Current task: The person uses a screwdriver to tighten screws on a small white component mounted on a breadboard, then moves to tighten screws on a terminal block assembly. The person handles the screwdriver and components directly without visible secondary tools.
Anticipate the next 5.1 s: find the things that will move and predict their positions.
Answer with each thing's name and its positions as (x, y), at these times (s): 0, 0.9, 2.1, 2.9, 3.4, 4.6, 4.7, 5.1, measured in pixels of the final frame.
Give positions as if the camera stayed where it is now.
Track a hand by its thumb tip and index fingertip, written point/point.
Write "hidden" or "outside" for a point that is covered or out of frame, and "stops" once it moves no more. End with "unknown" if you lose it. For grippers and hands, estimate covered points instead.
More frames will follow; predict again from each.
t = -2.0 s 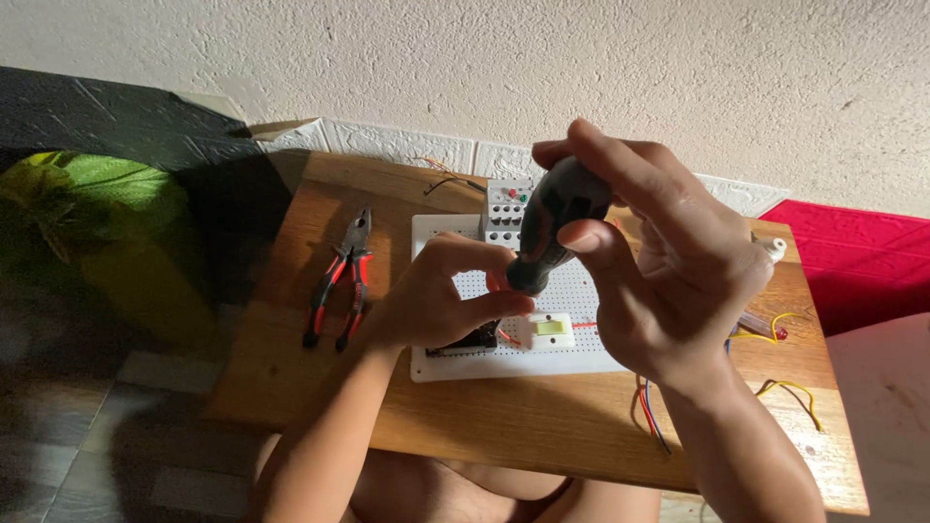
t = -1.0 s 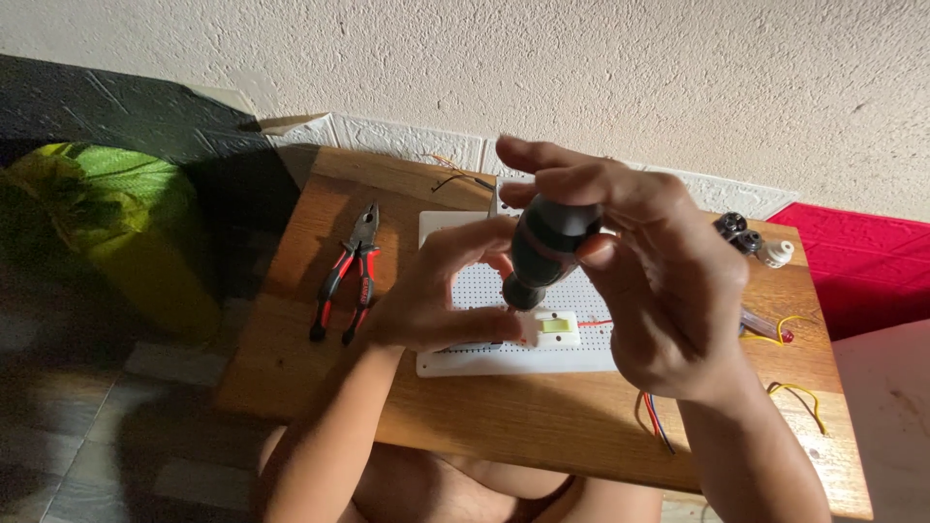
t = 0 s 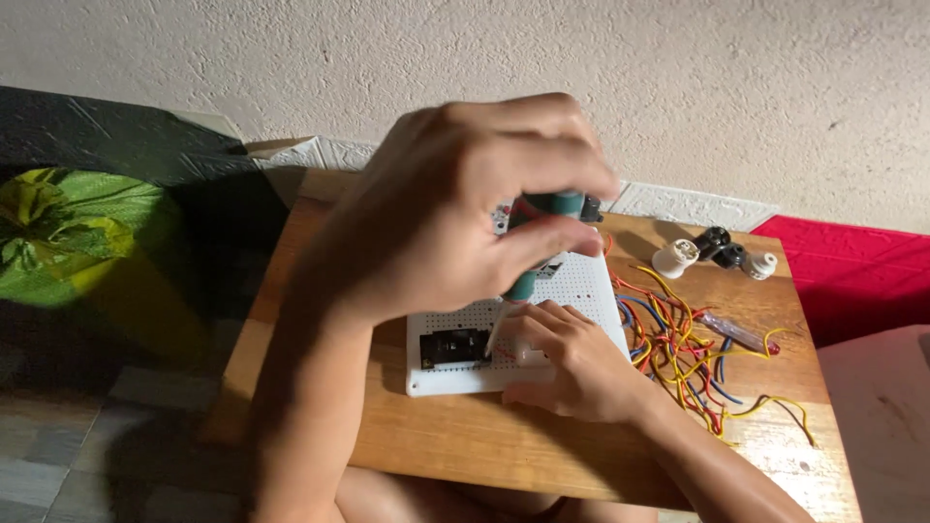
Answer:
green and grey screwdriver: (543, 215) (551, 236) (527, 220) (509, 238) (511, 225) (515, 228) (514, 227) (512, 237)
left hand: (608, 244)/(603, 205) (587, 261)/(556, 215) (587, 226)/(541, 204) (551, 251)/(572, 188) (547, 248)/(566, 178) (536, 231)/(590, 180) (564, 233)/(584, 177) (555, 239)/(535, 190)
right hand: (500, 396)/(494, 337) (512, 331)/(503, 321) (502, 333)/(500, 327) (511, 355)/(499, 349) (502, 337)/(492, 340) (501, 337)/(495, 337) (501, 339)/(496, 340) (502, 338)/(508, 349)

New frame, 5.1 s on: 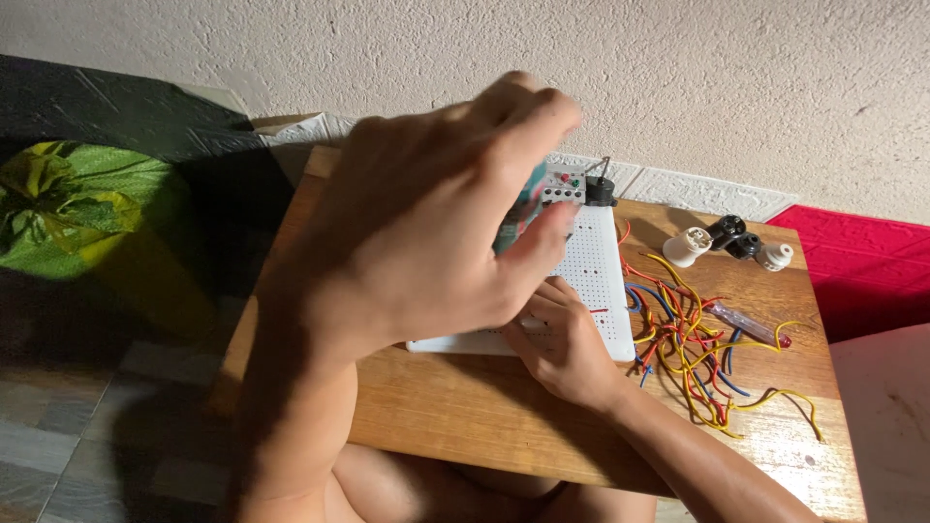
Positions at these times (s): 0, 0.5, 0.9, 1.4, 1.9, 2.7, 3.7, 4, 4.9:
green and grey screwdriver: (520, 211) (517, 206) (532, 208) (538, 242) (534, 242) (538, 207) (528, 224) (537, 215) (538, 233)
left hand: (566, 214)/(547, 160) (594, 224)/(552, 140) (563, 221)/(627, 151) (526, 262)/(631, 209) (561, 279)/(605, 213) (600, 223)/(597, 165) (537, 241)/(597, 182) (608, 226)/(559, 183) (564, 251)/(563, 194)

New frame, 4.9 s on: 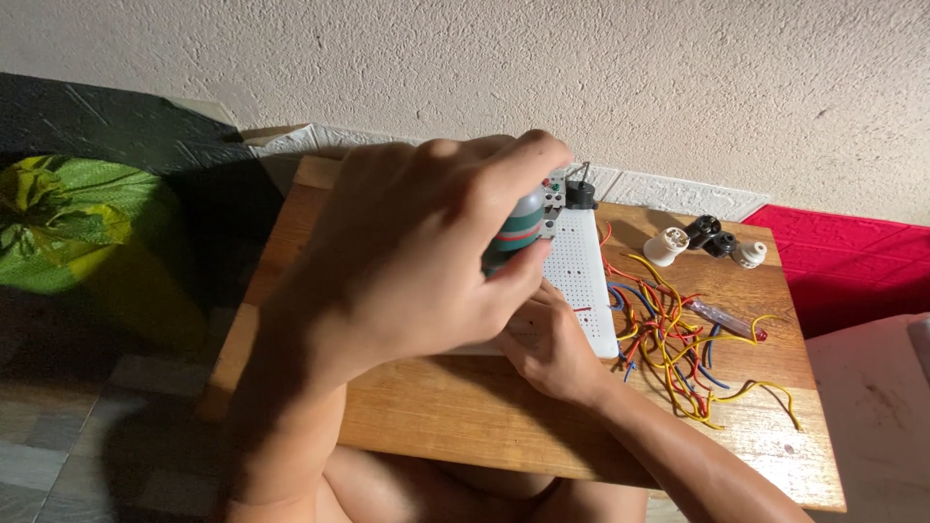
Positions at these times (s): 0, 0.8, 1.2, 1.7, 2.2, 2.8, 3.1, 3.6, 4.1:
green and grey screwdriver: (513, 231) (501, 223) (503, 205) (486, 190) (472, 189) (494, 200) (498, 198) (502, 208) (499, 193)
left hand: (538, 247)/(534, 194) (508, 251)/(538, 171) (572, 223)/(536, 133) (583, 193)/(497, 168) (482, 213)/(514, 135) (542, 230)/(542, 167) (565, 215)/(567, 180) (517, 227)/(552, 196) (591, 218)/(527, 159)
right hand: (495, 323)/(490, 319) (492, 324)/(513, 336) (489, 321)/(501, 328) (487, 320)/(489, 320) (486, 322)/(486, 322) (485, 321)/(489, 327) stops

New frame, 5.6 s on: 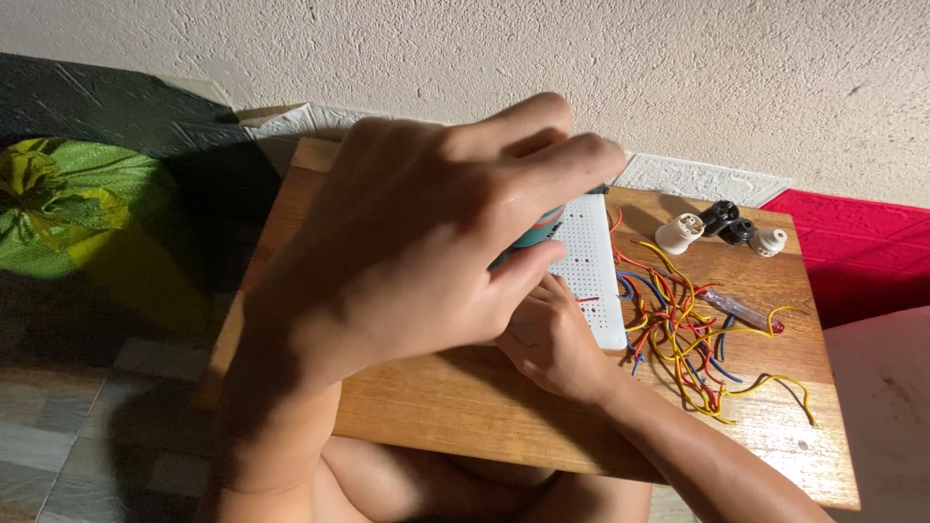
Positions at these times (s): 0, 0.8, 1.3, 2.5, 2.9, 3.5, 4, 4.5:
green and grey screwdriver: (533, 231) (502, 212) (508, 169) (493, 186) (496, 177) (495, 181) (490, 182) (498, 183)
left hand: (556, 244)/(598, 168) (523, 240)/(605, 126) (609, 219)/(506, 123) (567, 210)/(514, 160) (567, 204)/(504, 156) (566, 210)/(500, 160) (568, 206)/(513, 150) (574, 207)/(514, 151)
right hand: (492, 323)/(500, 325) (494, 316)/(498, 328) (486, 319)/(485, 324) (488, 313)/(484, 316) (529, 302)/(514, 285) (489, 322)/(481, 323) (484, 317)/(487, 319) (487, 312)/(494, 320)

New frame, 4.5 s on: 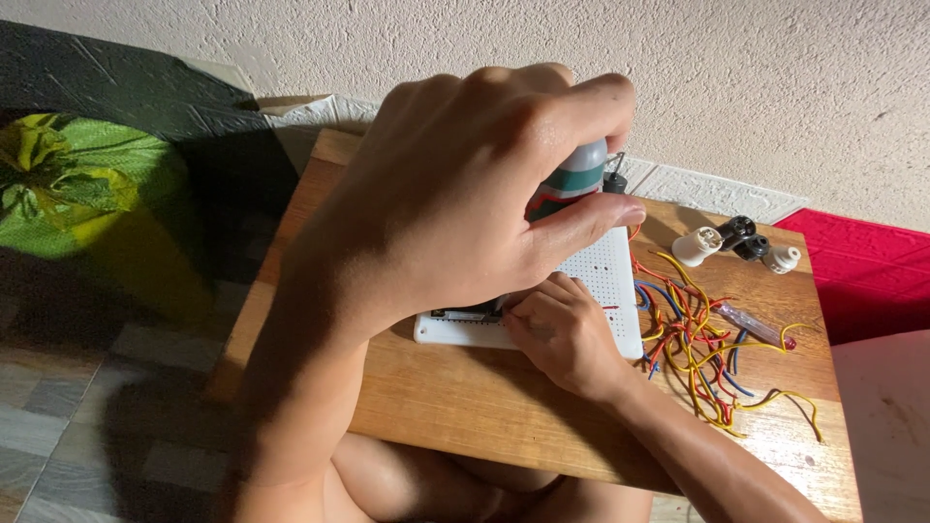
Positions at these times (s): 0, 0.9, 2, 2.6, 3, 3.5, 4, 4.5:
green and grey screwdriver: (564, 187) (569, 197) (552, 213) (570, 205) (611, 220) (619, 221) (633, 205) (614, 193)
left hand: (639, 216)/(587, 156) (635, 248)/(635, 128) (596, 224)/(613, 228) (592, 224)/(625, 203) (630, 261)/(682, 229) (645, 252)/(700, 216) (615, 241)/(724, 169) (623, 137)/(611, 137)
right hand: (508, 314)/(515, 323) (508, 321)/(504, 325) (505, 320)/(500, 322) (505, 323)/(504, 326) (508, 322)/(514, 332) (514, 321)/(501, 307) (517, 324)/(523, 321) (503, 323)/(502, 327)

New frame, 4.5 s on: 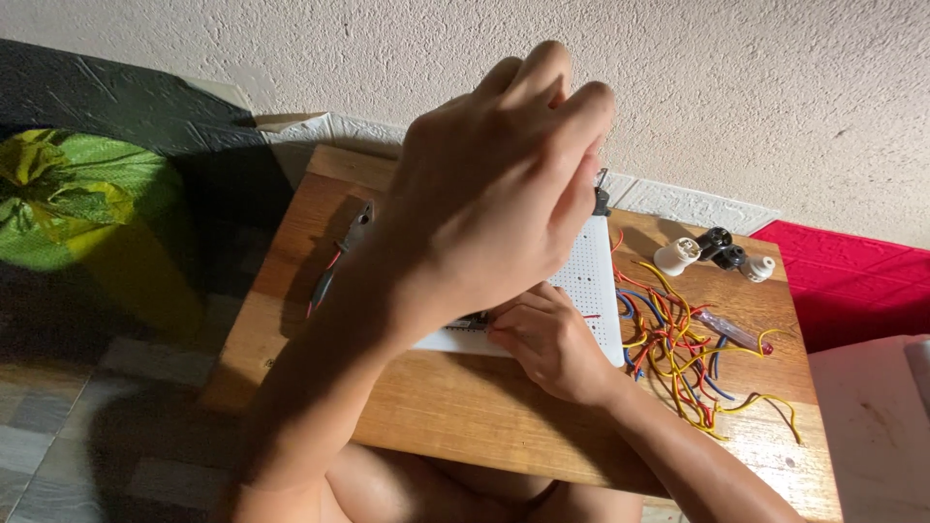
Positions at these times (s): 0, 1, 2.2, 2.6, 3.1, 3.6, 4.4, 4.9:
green and grey screwdriver: (585, 200) (558, 183) (545, 184) (553, 173) (571, 184) (573, 201) (563, 183) (577, 199)
left hand: (593, 151)/(581, 151) (605, 191)/(581, 153) (593, 195)/(582, 185) (638, 164)/(582, 149) (614, 206)/(610, 158) (614, 226)/(629, 190) (609, 167)/(595, 152) (650, 213)/(611, 202)

